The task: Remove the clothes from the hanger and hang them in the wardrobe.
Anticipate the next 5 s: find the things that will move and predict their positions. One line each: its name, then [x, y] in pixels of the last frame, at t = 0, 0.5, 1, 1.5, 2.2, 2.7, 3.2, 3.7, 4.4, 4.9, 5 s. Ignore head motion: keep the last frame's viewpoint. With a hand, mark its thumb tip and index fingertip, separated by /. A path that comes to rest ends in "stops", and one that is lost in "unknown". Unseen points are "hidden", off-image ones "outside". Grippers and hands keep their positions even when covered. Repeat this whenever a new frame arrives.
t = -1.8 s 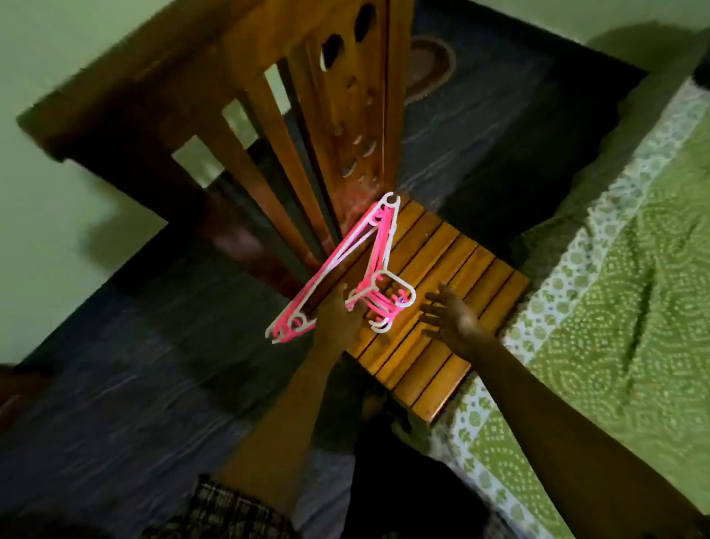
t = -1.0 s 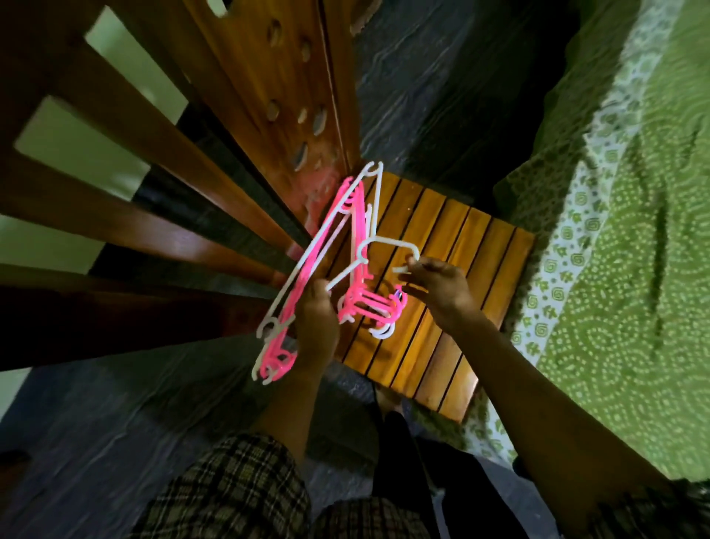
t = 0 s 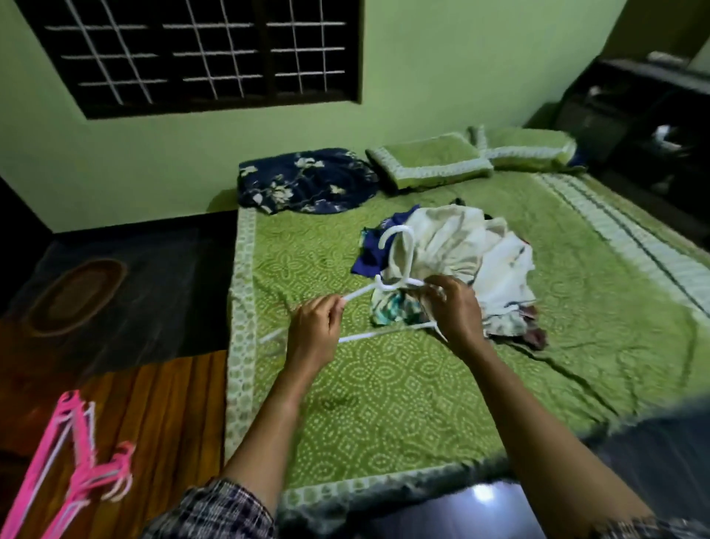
white plastic hanger: [375, 302] [441, 270] [393, 262] [392, 290] [401, 295] [409, 286] [417, 198] [405, 146] [411, 169] stops
cream striped V-neck blouse: [444, 242] [444, 242] [444, 242] [444, 242] [444, 257] [444, 250] [447, 257] [427, 244] stops
left hand: [341, 298]/[341, 304] [415, 263]/[411, 270] [375, 265]/[372, 269] [382, 290]/[374, 299] [394, 293]/[387, 304] [402, 286]/[395, 292] [410, 199]/[398, 208] [389, 149]/[378, 155] [394, 159]/[379, 168] [390, 162]/[377, 169] [394, 163]/[383, 170]
right hand: [425, 288]/[425, 282] [466, 254]/[466, 250] [440, 265]/[441, 270] [442, 303]/[437, 303] [450, 310]/[441, 308] [443, 289]/[445, 285] [466, 166]/[453, 158] [464, 87]/[471, 95] [453, 97]/[458, 100] [462, 98]/[468, 99] [459, 101]/[465, 102]

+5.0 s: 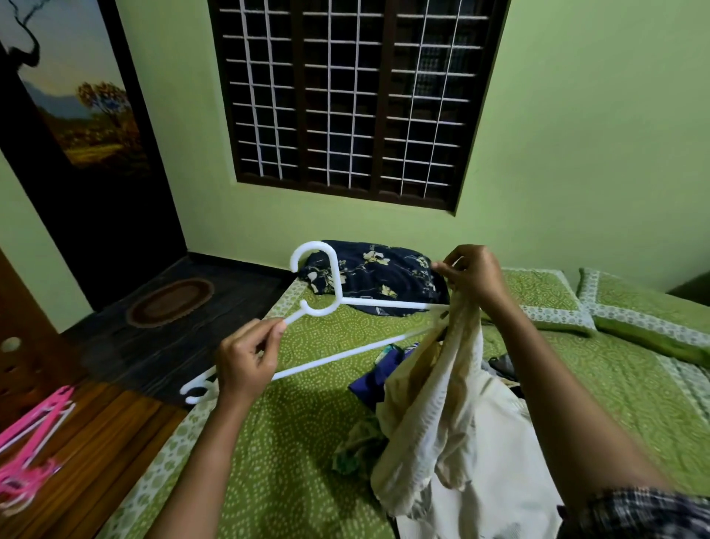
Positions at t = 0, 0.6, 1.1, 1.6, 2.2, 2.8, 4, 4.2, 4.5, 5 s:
white plastic hanger: [327, 330] [328, 334] [330, 333] [322, 318] [349, 318] [350, 314] [404, 303] [426, 294] [450, 289] [444, 306]
cream striped V-neck blouse: [430, 406] [434, 416] [444, 396] [444, 392] [431, 402] [422, 385] [443, 392] [443, 398] [437, 392] [430, 398]
left hand: [280, 320]/[283, 319] [281, 321]/[284, 322] [284, 323]/[287, 323] [275, 312]/[276, 311] [309, 309]/[310, 309] [312, 307]/[315, 306] [354, 363]/[352, 365] [324, 340]/[327, 340] [308, 336]/[306, 329] [301, 330]/[314, 323]
right hand: [430, 265]/[443, 267] [479, 290]/[467, 286] [451, 272]/[452, 269] [438, 282]/[436, 285] [456, 276]/[442, 268] [422, 261]/[408, 250] [399, 264]/[406, 282] [428, 261]/[432, 277] [466, 262]/[465, 279] [453, 281]/[461, 300]

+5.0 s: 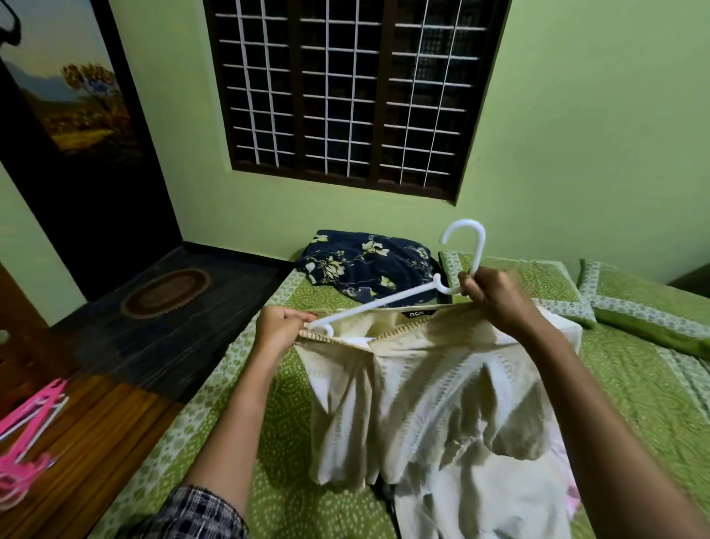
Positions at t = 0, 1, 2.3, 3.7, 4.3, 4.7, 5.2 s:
white plastic hanger: [449, 300] [394, 290] [404, 294] outside outside outside outside
cream striped V-neck blouse: [433, 395] [380, 391] [396, 395] hidden outside outside outside
left hand: [299, 325]/[313, 318] [346, 269]/[343, 278] [372, 276]/[364, 286] unknown
right hand: [459, 275]/[467, 295] [468, 292]/[466, 284] [419, 273]/[424, 281] unknown

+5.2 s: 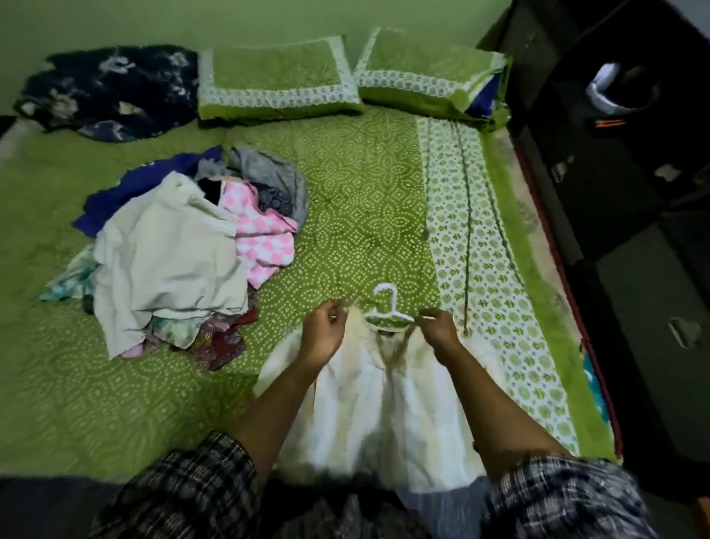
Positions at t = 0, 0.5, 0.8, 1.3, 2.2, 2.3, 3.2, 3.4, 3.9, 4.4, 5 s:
white plastic hanger: [388, 319] [387, 294] stops
cream striped V-neck blouse: [383, 406] [389, 368] stops
left hand: [344, 312]/[343, 307] [276, 322]/[289, 323] [45, 377]/[76, 370] outside outside outside outside outside outside outside outside
right hand: [414, 320]/[411, 322] [354, 297]/[340, 310] [173, 312]/[168, 326] outside outside outside outside outside outside outside outside

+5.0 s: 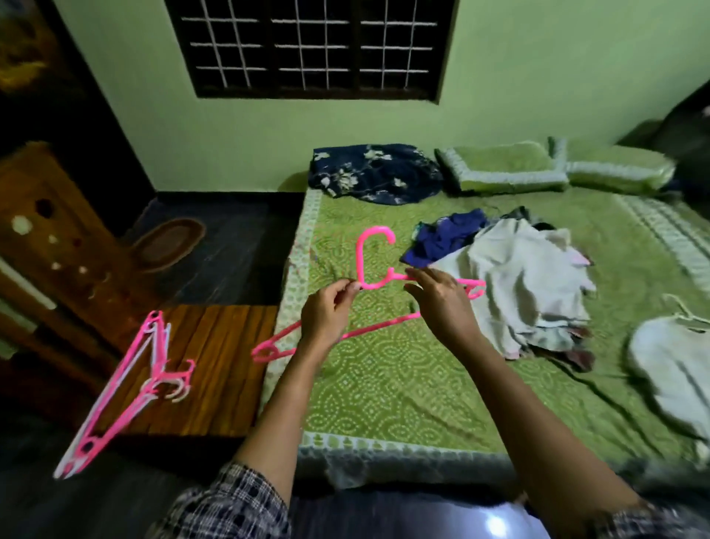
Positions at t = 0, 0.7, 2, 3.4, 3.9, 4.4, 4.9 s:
pink plastic hanger: [372, 300] [511, 277] [448, 249] [438, 230] [498, 151] [496, 120] [455, 123]
white ribbed short-sleeved top: [521, 278] [521, 278] [502, 302] [501, 288] [512, 232] [482, 225] [452, 213]
left hand: [359, 283]/[359, 297] [513, 251]/[511, 255] [453, 223]/[452, 227] [449, 201]/[440, 210] [525, 142]/[521, 140] [512, 109]/[522, 95] [478, 111]/[478, 96]
right hand: [407, 291]/[409, 281] [556, 256]/[551, 254] [511, 237]/[506, 235] [505, 220]/[502, 221] [530, 141]/[531, 146] [553, 129]/[530, 118] [556, 142]/[542, 137]

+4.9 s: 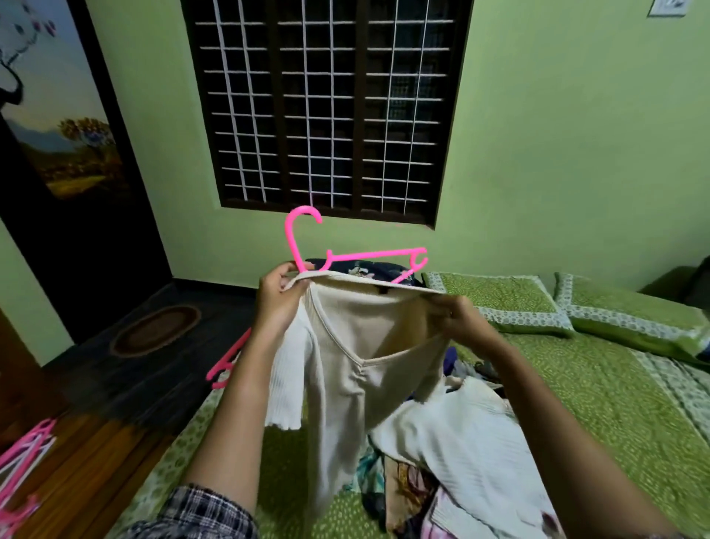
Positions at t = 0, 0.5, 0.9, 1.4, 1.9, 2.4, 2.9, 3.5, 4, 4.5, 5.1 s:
pink plastic hanger: [316, 283] [341, 312] [364, 315] [373, 316] [388, 318] [418, 301] [418, 308] [472, 318] [464, 326] [487, 313] [478, 322]
white ribbed short-sleeved top: [349, 372] [467, 409] [457, 405] [444, 402] [449, 391] [472, 400] [470, 410] [480, 401] [468, 406] [474, 400] [462, 426]
left hand: [311, 281]/[312, 266] [322, 283]/[331, 289] [359, 279]/[357, 294] [368, 282]/[365, 292] [375, 288]/[365, 286] [410, 353]/[409, 354] [431, 354]/[421, 358] [349, 355]/[359, 345] [381, 346]/[395, 328] [388, 296]/[391, 289] [389, 353]/[394, 347]
right hand: [433, 321]/[420, 311] [478, 301]/[473, 311] [459, 302]/[456, 303] [417, 290]/[412, 286] [392, 291]/[425, 303] [422, 272]/[454, 296] [426, 271]/[457, 299] [489, 283]/[503, 309] [470, 295]/[484, 315] [510, 284]/[513, 308] [495, 279]/[494, 300]

